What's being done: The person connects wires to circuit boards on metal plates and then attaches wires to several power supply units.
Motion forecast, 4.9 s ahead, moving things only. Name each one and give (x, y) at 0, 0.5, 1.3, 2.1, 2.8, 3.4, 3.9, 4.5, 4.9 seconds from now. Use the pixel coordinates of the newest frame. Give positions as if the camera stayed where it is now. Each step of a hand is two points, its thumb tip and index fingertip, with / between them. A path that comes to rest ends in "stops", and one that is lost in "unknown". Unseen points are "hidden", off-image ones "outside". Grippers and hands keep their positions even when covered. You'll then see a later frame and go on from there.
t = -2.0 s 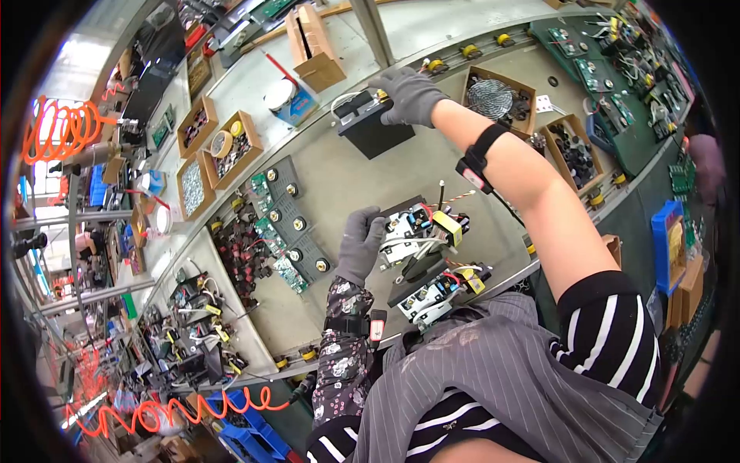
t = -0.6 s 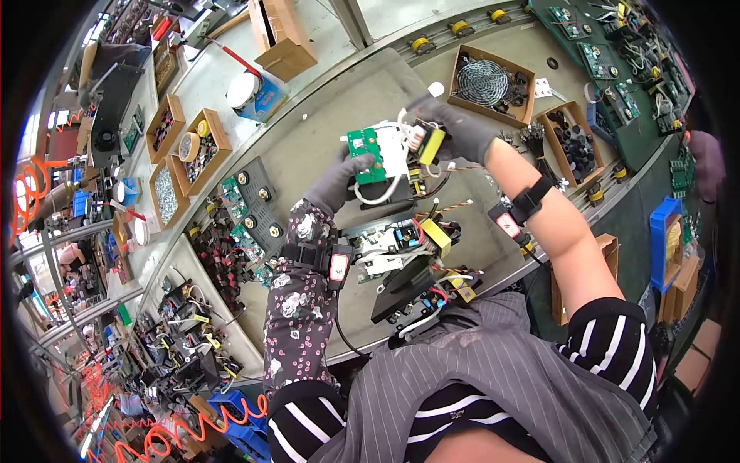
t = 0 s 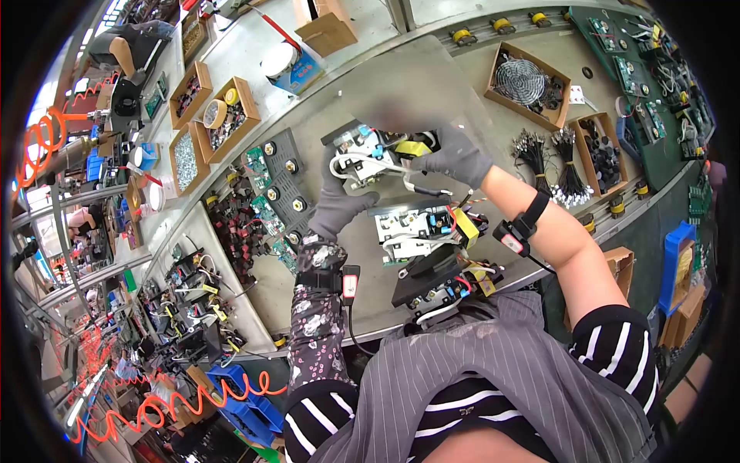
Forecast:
left hand: (375, 190)/(345, 145) (350, 125)/(344, 116) (351, 126)/(345, 121) (353, 128)/(346, 123) (359, 129)/(349, 131) (364, 127)/(349, 126) (358, 130)/(348, 127) stops
right hand: (412, 164)/(416, 126) (424, 125)/(433, 104) (400, 89)/(399, 98) (397, 123)/(402, 114) (398, 134)/(407, 125) stops

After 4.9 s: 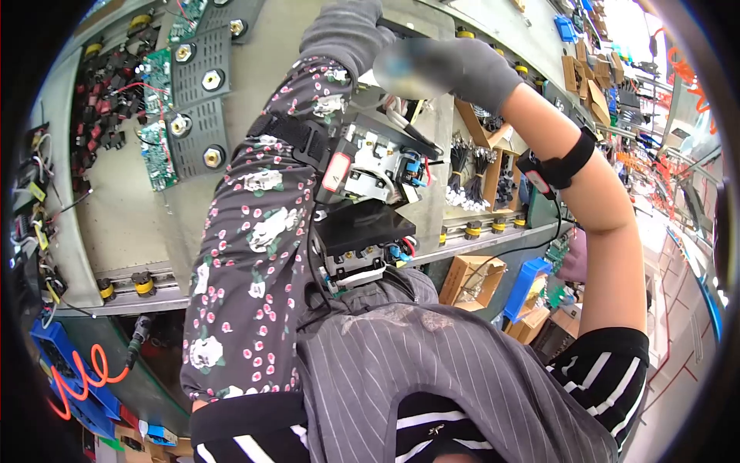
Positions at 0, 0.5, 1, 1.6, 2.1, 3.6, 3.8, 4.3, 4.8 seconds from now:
power supply unit with yellow transformer and black sheet: (400, 79) (384, 78) (388, 78) (389, 77) (387, 81) (389, 73) stops
right hand: (427, 72)/(432, 66) (413, 64)/(401, 59) (409, 40)/(419, 45) (414, 49)/(405, 46) (413, 52)/(395, 49) (420, 39)/(420, 38) (423, 46)/(427, 45) (416, 32)/(419, 46) (419, 42)/(440, 40)

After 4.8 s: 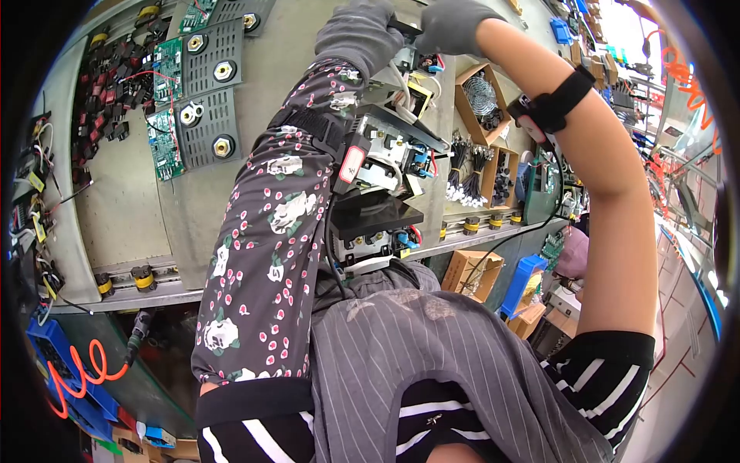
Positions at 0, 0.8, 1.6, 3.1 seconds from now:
left hand: (398, 32)/(385, 26) (396, 34)/(383, 26) (399, 33)/(385, 27) (400, 39)/(378, 7)
right hand: (427, 42)/(446, 41) (426, 52)/(436, 67) (425, 53)/(439, 70) (421, 54)/(422, 58)

